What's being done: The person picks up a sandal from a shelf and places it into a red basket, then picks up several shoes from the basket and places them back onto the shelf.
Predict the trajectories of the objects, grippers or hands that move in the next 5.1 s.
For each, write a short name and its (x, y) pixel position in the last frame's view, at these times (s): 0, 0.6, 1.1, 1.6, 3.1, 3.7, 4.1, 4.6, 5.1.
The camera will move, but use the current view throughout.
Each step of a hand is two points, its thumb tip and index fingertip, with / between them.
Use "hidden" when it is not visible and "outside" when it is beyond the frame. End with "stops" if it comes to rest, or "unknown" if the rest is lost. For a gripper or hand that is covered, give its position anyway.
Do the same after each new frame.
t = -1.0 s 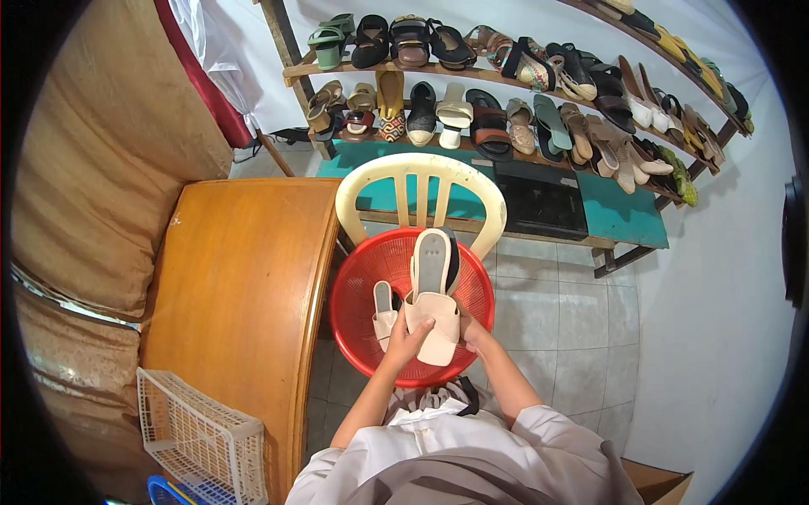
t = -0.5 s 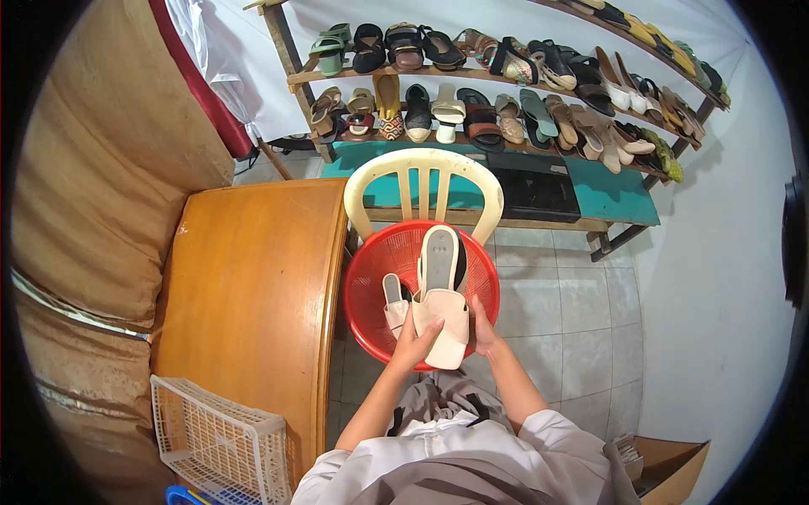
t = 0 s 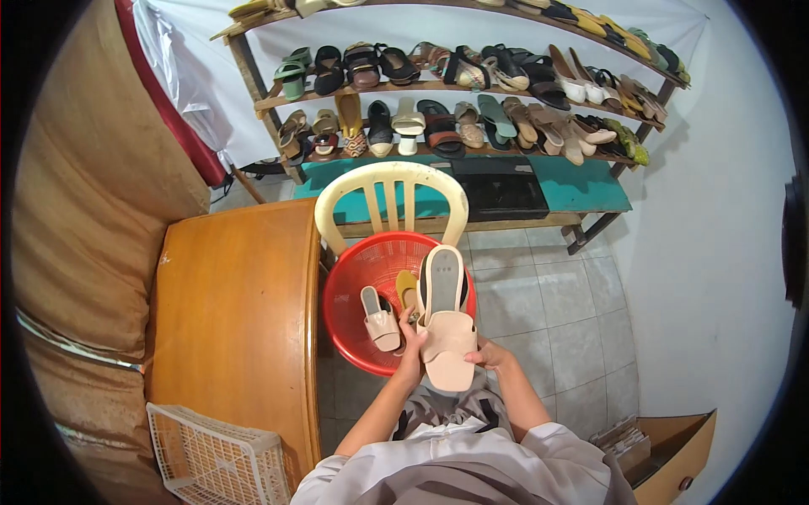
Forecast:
pair of beige block-heel sandals: (445, 318) (602, 260) (656, 193) (677, 104) (660, 84) (657, 84) (661, 82) (665, 80) (670, 81)
left hand: (432, 334)/(411, 309) (578, 277)/(570, 263) (633, 210)/(612, 201) (658, 117)/(641, 108) (630, 79)/(623, 80) (642, 84)/(622, 77) (645, 88)/(632, 80) (645, 91)/(640, 86) (647, 95)/(636, 82)
right hand: (464, 361)/(450, 326) (585, 308)/(578, 280) (641, 235)/(627, 227) (666, 139)/(654, 135) (650, 94)/(644, 99) (653, 101)/(649, 96) (652, 96)/(649, 89) (648, 90)/(644, 85) (655, 92)/(654, 85)

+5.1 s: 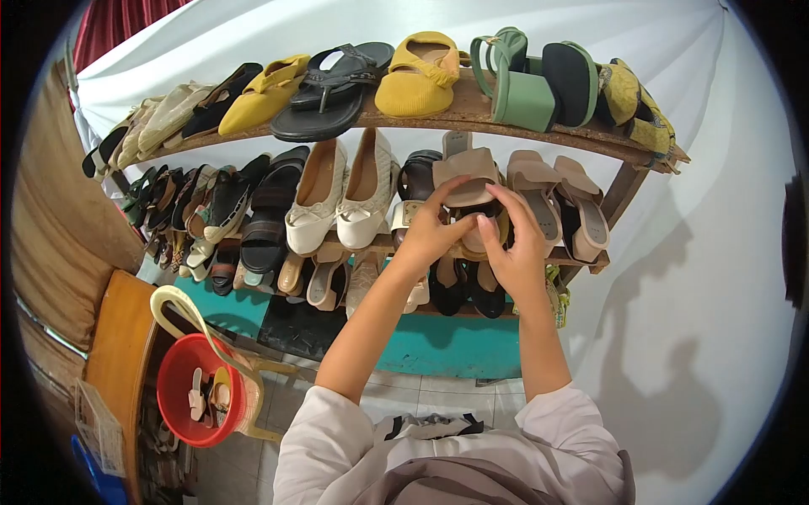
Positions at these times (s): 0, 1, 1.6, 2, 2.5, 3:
pair of beige block-heel sandals: (468, 186) (344, 263) hidden hidden hidden hidden
left hand: (479, 222)/(466, 181) (246, 472)/(245, 473) (200, 483)/(201, 484) (167, 439)/(170, 441) (191, 412)/(194, 416) (199, 403)/(199, 406)
right hand: (487, 217)/(496, 190) (229, 436)/(228, 431) (178, 445)/(177, 442) (158, 408)/(158, 406) (156, 391)/(156, 389) (172, 384)/(173, 383)

